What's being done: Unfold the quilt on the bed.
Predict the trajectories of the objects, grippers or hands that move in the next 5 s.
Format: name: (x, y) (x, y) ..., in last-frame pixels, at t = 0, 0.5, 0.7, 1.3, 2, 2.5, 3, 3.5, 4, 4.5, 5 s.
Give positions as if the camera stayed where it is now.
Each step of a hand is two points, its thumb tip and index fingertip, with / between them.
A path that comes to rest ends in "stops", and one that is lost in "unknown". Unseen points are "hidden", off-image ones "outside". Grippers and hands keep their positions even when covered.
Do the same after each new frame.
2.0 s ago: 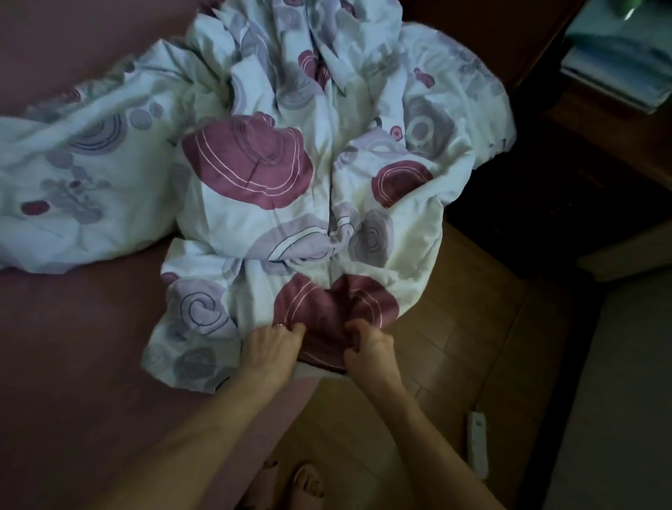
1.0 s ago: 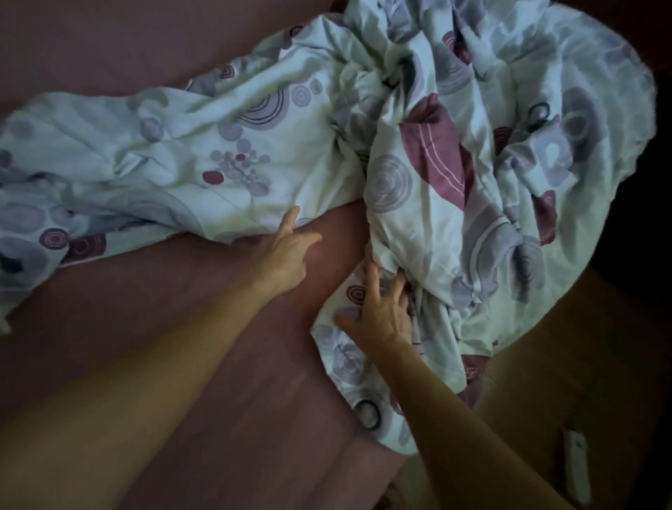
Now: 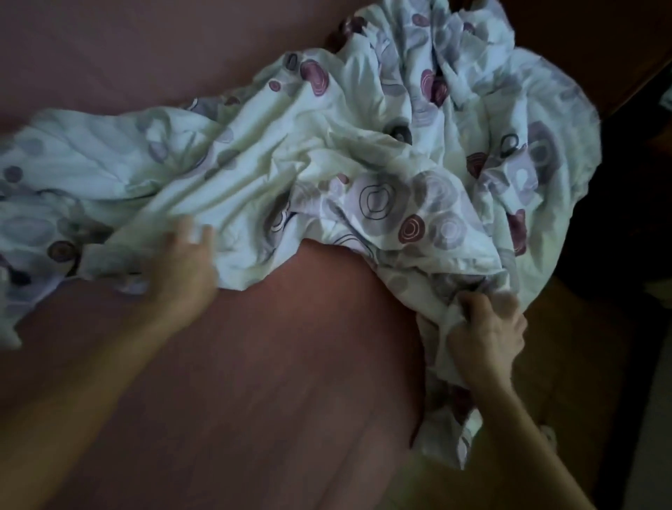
white quilt with purple circle pattern: (378, 168) (368, 173) (372, 181) (373, 185) (375, 195) (370, 294) (314, 375) (239, 409) outside outside outside
left hand: (197, 265)/(199, 241) (330, 269)/(353, 230) (339, 240)/(345, 232) (312, 245)/(311, 232) (350, 334)/(356, 330) outside outside outside outside outside outside
right hand: (469, 318)/(467, 299) (392, 306)/(402, 272) (407, 284)/(403, 277) (420, 279)/(418, 285) (394, 349)/(403, 335) outside outside outside outside unknown

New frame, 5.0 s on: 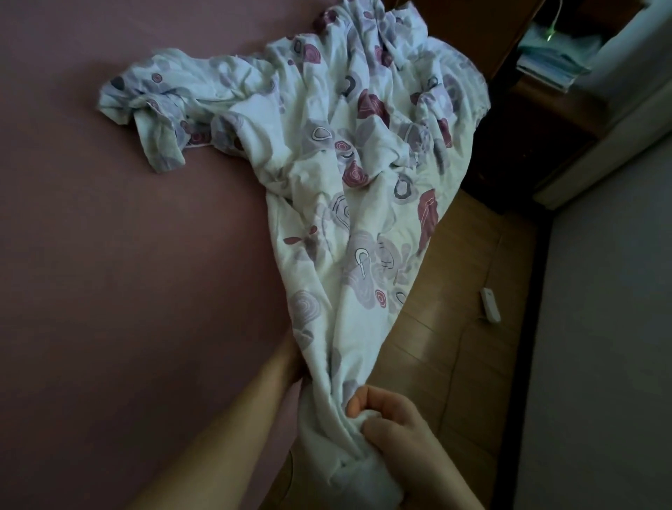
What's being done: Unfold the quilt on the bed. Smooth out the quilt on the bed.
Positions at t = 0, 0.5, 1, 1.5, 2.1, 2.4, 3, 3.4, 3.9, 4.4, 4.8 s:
white quilt with purple circle pattern: (352, 158) (278, 181) (277, 202) (234, 229) (211, 262) (207, 263) (200, 277) (185, 275) (162, 250) (144, 242) (149, 241)
left hand: (316, 332)/(320, 318) (196, 428)/(190, 416) (200, 397)/(209, 372) (129, 500)/(142, 481) (68, 488)/(101, 474) outside outside outside outside outside outside
right hand: (367, 439)/(348, 428) (126, 466)/(200, 392) (208, 469)/(187, 476) outside outside outside outside outside outside/(24, 449) (5, 466)/(21, 453) (5, 456)/(15, 449)

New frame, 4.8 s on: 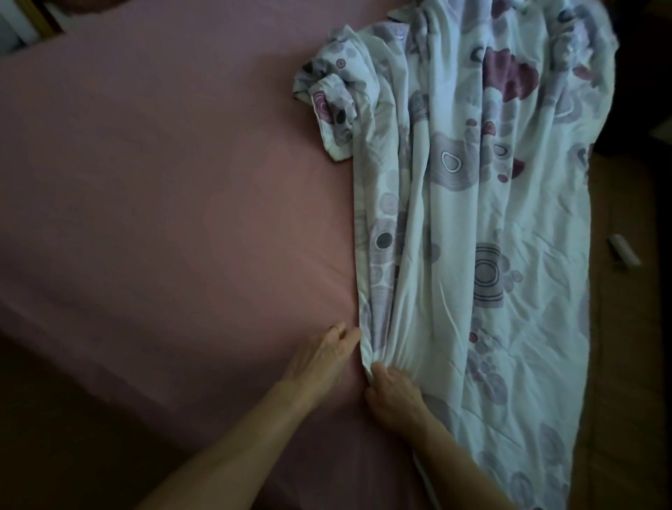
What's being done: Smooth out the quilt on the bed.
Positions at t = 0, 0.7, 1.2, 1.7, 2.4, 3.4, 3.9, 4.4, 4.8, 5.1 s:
white quilt with purple circle pattern: (467, 189) (492, 198) (443, 201) (421, 178) (422, 178) (368, 214) (372, 240) (389, 256) (405, 254) (395, 246)
left hand: (335, 347)/(358, 328) (340, 354)/(350, 363) (315, 310)/(331, 286) (308, 249)/(328, 248) (322, 243)/(330, 248) (215, 383)/(225, 369) (406, 426)/(423, 418) outside/(482, 494) outside (412, 376)/(426, 373)
right hand: (369, 385)/(374, 379) (403, 414)/(397, 418) (329, 339)/(354, 327) (309, 316)/(317, 288) (309, 294)/(330, 274) (280, 400)/(294, 397) (463, 500)/(470, 456) outside outside (496, 503)/(509, 486)

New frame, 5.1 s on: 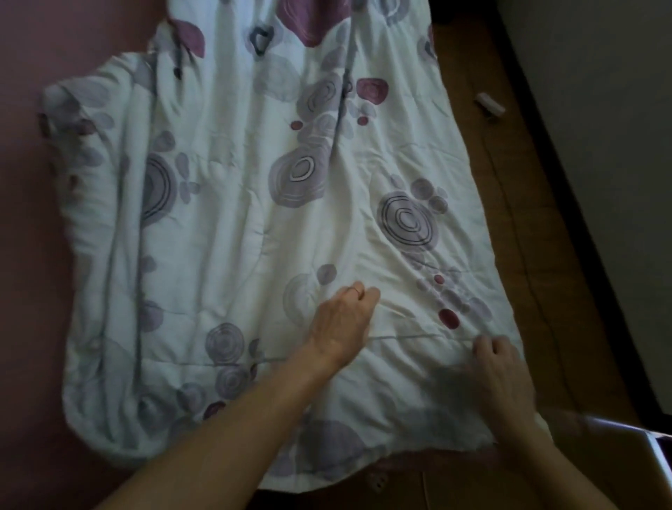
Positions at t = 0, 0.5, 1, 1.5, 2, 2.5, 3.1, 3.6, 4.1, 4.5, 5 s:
white quilt with purple circle pattern: (289, 205) (261, 193) (191, 172) (224, 165) (278, 167) (239, 166) (31, 191) (111, 206) (40, 226) outside outside
left hand: (362, 309)/(372, 299) (144, 247)/(152, 199) (26, 262)/(47, 257) (68, 190)/(85, 159) (172, 207)/(192, 185) (141, 228)/(143, 226) outside (30, 374)/(76, 337) outside outside outside
right hand: (468, 361)/(471, 344) (211, 289)/(237, 275) (45, 288)/(81, 262) (257, 266)/(270, 270) (219, 249)/(245, 214) (216, 254)/(221, 260) outside (62, 426)/(95, 381) outside outside outside

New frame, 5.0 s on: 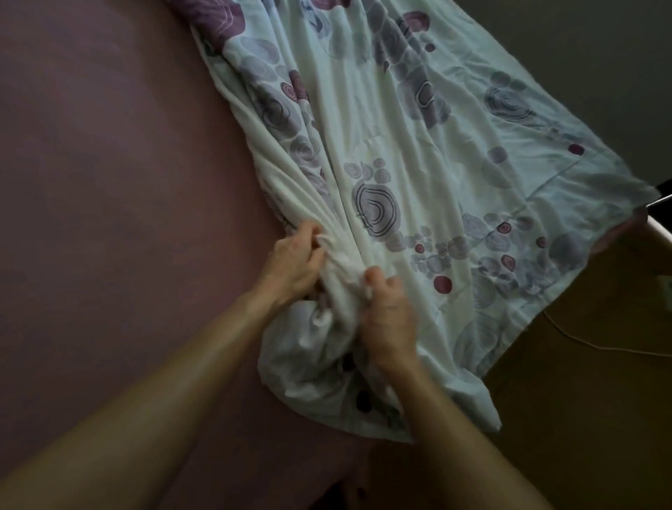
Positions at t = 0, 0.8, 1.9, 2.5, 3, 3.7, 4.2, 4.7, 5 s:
white quilt with purple circle pattern: (404, 163) (415, 179) (372, 220) (369, 259) (317, 273) (325, 242) (334, 253) (307, 272) (211, 301)
left hand: (317, 248)/(319, 232) (310, 274)/(331, 232) (305, 372)/(324, 344) (236, 413)/(262, 379) (190, 431)/(214, 379) (195, 358)/(222, 340) (259, 352)/(279, 323) (242, 363)/(244, 354) (65, 506)/(47, 501)
right hand: (373, 296)/(366, 282) (369, 282)/(357, 264) (364, 395)/(371, 360) (334, 470)/(339, 449) (350, 484)/(349, 475) (331, 396)/(327, 371) (240, 419)/(273, 365) (288, 435)/(270, 442) outside

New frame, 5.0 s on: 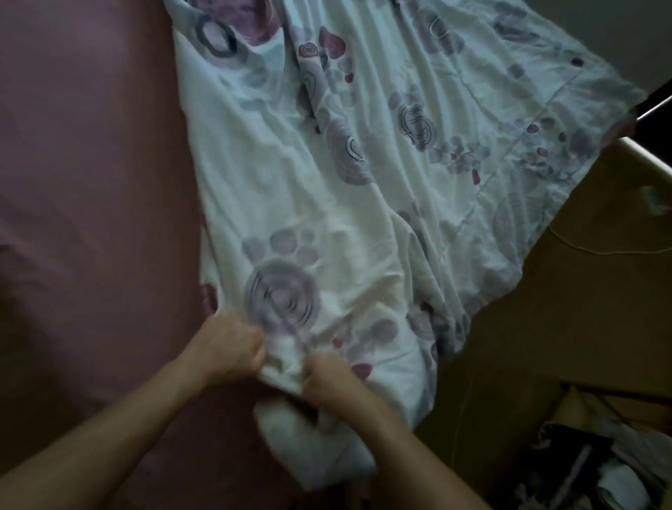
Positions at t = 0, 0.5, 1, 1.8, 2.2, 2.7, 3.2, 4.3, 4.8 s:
white quilt with purple circle pattern: (378, 147) (347, 167) (378, 180) (337, 213) (320, 216) (291, 220) (279, 265) (228, 234) (225, 222)
left hand: (261, 346)/(239, 351) (318, 341)/(323, 311) (335, 389)/(312, 379) (291, 414)/(297, 403) (279, 443)/(287, 418) (196, 479)/(225, 447) (177, 452)/(202, 425) (44, 301)/(80, 289) (119, 267)/(125, 267)
right hand: (311, 377)/(311, 374) (317, 374)/(360, 327) (391, 427)/(390, 429) (349, 450)/(345, 438) outside outside (215, 507)/(216, 483) (49, 355)/(78, 342) (135, 315)/(139, 307)

